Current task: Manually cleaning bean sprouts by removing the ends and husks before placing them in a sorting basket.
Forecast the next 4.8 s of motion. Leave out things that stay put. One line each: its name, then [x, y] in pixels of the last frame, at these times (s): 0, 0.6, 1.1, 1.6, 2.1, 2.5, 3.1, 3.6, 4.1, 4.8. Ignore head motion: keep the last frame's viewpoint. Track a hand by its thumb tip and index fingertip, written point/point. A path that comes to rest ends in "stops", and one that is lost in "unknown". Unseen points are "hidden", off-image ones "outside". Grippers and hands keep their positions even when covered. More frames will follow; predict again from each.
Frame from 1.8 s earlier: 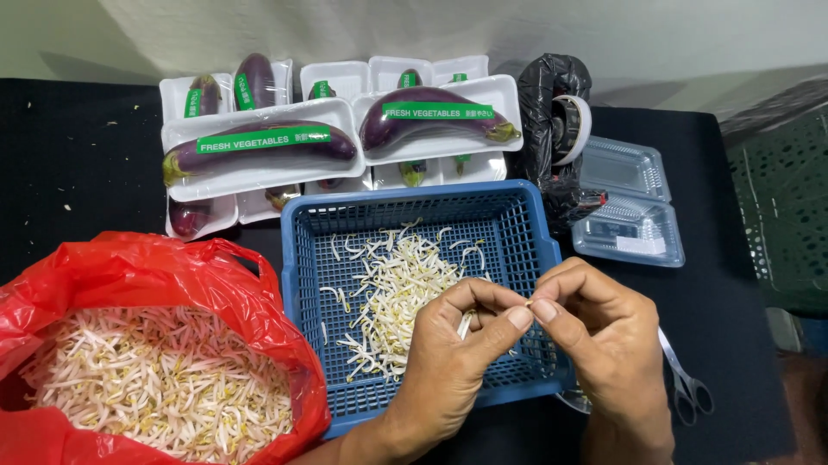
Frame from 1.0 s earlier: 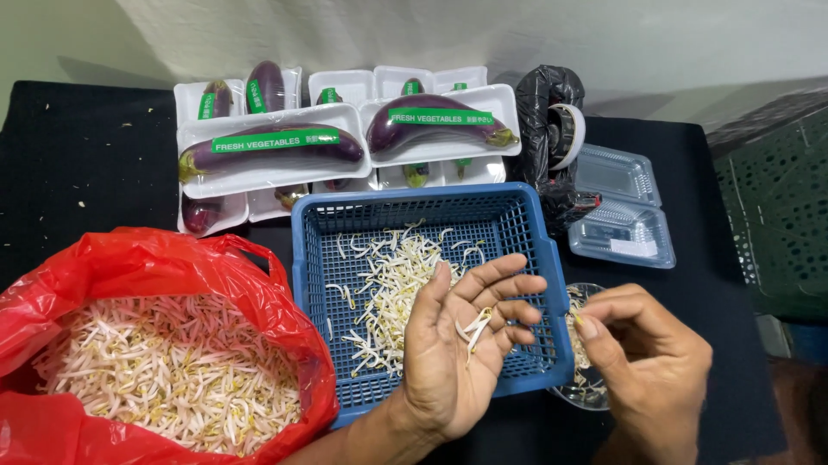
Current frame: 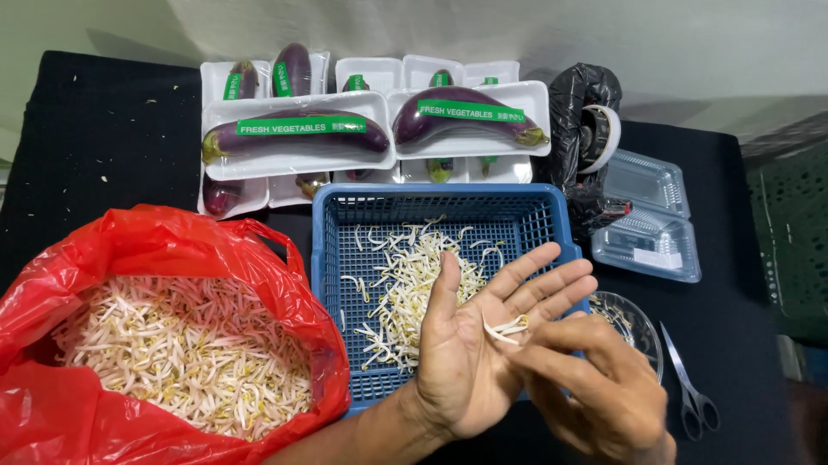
left hand: [448, 252]/[559, 250] [562, 326]/[564, 292] [552, 308]/[558, 293] [558, 312]/[555, 308] [435, 251]/[545, 253] [428, 258]/[536, 238] [492, 282]/[532, 276] [550, 309]/[543, 294] [546, 302]/[544, 296] [453, 257]/[565, 254]
right hand: [519, 367]/[513, 352] [589, 302]/[594, 298] [572, 309]/[570, 311] [572, 311]/[573, 318] [653, 356]/[653, 345] [521, 365]/[530, 341] [539, 324]/[539, 311] [552, 309]/[557, 298] [554, 304]/[557, 304] [642, 367]/[648, 335]

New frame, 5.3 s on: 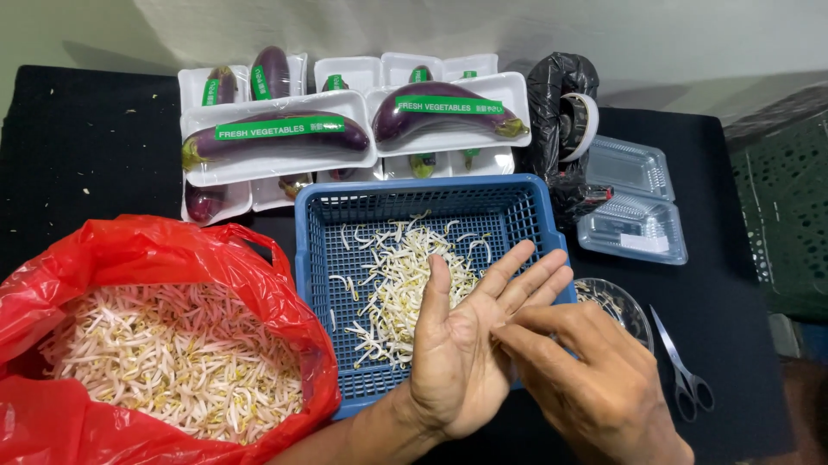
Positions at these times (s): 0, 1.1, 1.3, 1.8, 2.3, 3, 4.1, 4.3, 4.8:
small bunch of bean sprouts: hidden [479, 320] [477, 320] [472, 321] [492, 321] [522, 291] hidden hidden hidden
left hand: [433, 256]/[537, 242] [543, 310]/[534, 290] [536, 303]/[530, 296] [442, 256]/[512, 274] [424, 251]/[520, 234] [531, 295]/[531, 286] [520, 295]/[538, 265] [554, 334]/[572, 326] [476, 344]/[509, 316]
right hand: [512, 349]/[498, 328] [545, 293]/[550, 288] [537, 296]/[547, 296] [612, 306]/[608, 310] [544, 367]/[539, 344] [544, 296]/[545, 287] [654, 349]/[651, 354] [657, 357]/[642, 348] [692, 310]/[670, 297]

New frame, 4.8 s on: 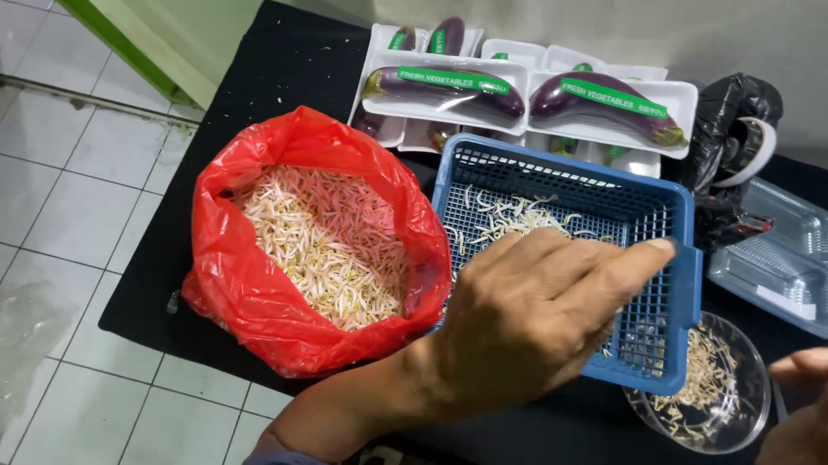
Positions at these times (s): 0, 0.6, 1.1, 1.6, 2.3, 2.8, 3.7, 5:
handful of bean sprouts: hidden hidden [346, 278] [338, 243] [508, 253] [598, 230] [612, 272] [595, 249]
left hand: [616, 267]/[664, 241] [325, 306]/[349, 303] [332, 295]/[347, 301] [333, 236]/[350, 225] [498, 191]/[540, 209] [579, 177]/[636, 174] [595, 215]/[661, 229] [589, 202]/[640, 205]
right hand: [825, 375]/[795, 359] [706, 335]/[702, 313] [693, 326]/[690, 305] [642, 310]/[643, 285] [620, 281]/[616, 277] [625, 275]/[633, 262] [658, 258]/[666, 249] [703, 258]/[691, 254]

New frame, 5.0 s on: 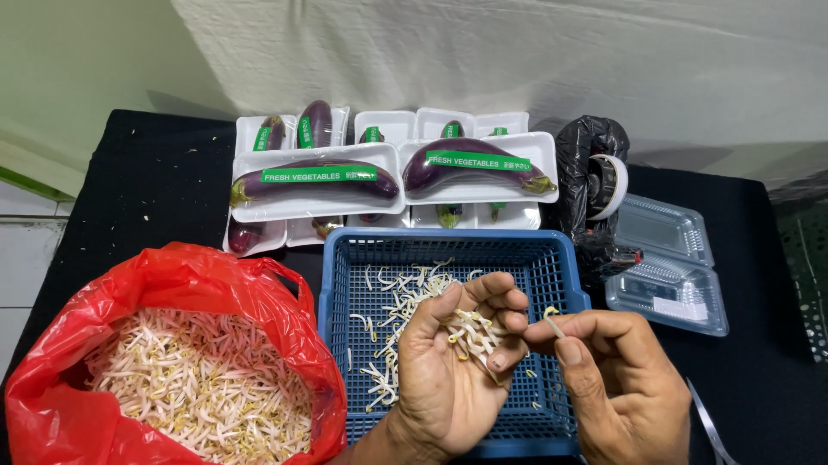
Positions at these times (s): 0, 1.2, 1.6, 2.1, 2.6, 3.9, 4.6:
handful of bean sprouts: [475, 337] [485, 338] [490, 343] [494, 355] [511, 364] [498, 344] [494, 350]
single bean sprout: [554, 323] [539, 318] [534, 321] hidden hidden hidden hidden
single bean sprout: hidden hidden hidden hidden hidden [560, 324] [539, 329]
left hand: [459, 288]/[507, 282] [532, 321]/[544, 316] [543, 329]/[543, 324] [492, 297]/[524, 311] [495, 302]/[550, 308] [554, 339]/[556, 334] [550, 332]/[543, 321]
right hand: [566, 339]/[557, 331] [553, 327]/[550, 316] [554, 328]/[557, 338] [637, 380]/[632, 400] [584, 382]/[590, 364] [571, 327]/[569, 324] [544, 333]/[538, 332]

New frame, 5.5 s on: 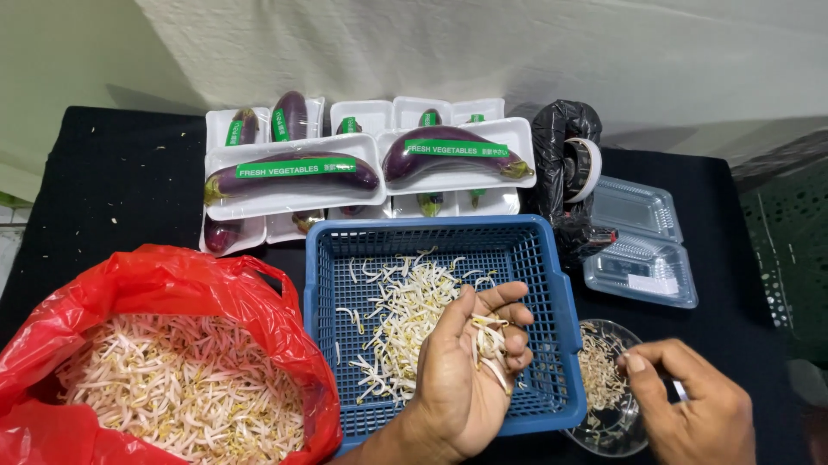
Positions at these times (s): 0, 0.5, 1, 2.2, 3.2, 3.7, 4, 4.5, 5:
handful of bean sprouts: [489, 344] [499, 344] [488, 345] [489, 344] [486, 331] [488, 345] [497, 345] [505, 358] [506, 368]
single bean sprout: hidden hidden [491, 319] [519, 302] [516, 311] hidden hidden hidden hidden
left hand: [469, 287]/[522, 289] [471, 283]/[540, 275] [460, 283]/[525, 270] [514, 302]/[522, 291] [530, 314]/[531, 313] [474, 283]/[521, 304] [454, 276]/[540, 284] [458, 286]/[548, 283] [468, 290]/[551, 291]
right hand: [635, 354]/[621, 367] [624, 359]/[626, 357] [507, 335]/[509, 316] [531, 310]/[531, 321] [544, 314]/[545, 309] [623, 330]/[616, 339] [617, 376]/[613, 389] [603, 375]/[603, 366] [525, 355]/[530, 354]

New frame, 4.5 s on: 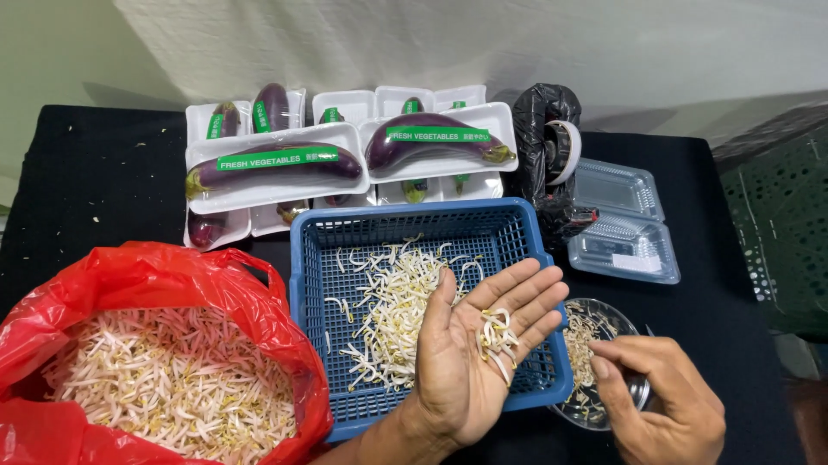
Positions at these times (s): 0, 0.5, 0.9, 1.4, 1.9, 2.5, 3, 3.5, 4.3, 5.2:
handful of bean sprouts: [497, 338] [498, 349] [495, 345] [480, 316] [489, 325] [485, 337] [487, 333] [485, 329] [491, 341] [470, 314]
single bean sprout: hidden hidden [540, 316] [530, 301] [542, 304] hidden hidden hidden hidden hidden
single bean sprout: hidden hidden hidden hidden hidden hidden hidden hidden [530, 294] [510, 284]
left hand: [448, 269]/[537, 264] [459, 273]/[541, 272] [501, 297]/[531, 293] [521, 297]/[524, 300] [537, 308]/[539, 314] [482, 272]/[498, 291] [431, 260]/[520, 266] [439, 252]/[521, 253] [508, 304]/[524, 282] [516, 292]/[507, 288]
right hand: [593, 352]/[594, 343] [516, 334]/[521, 332] [549, 312]/[544, 301] [547, 304]/[542, 291] [547, 304]/[547, 300] [626, 340]/[622, 357] [587, 366]/[581, 358] [498, 314]/[485, 286] [545, 272]/[542, 267] [524, 300]/[518, 303]

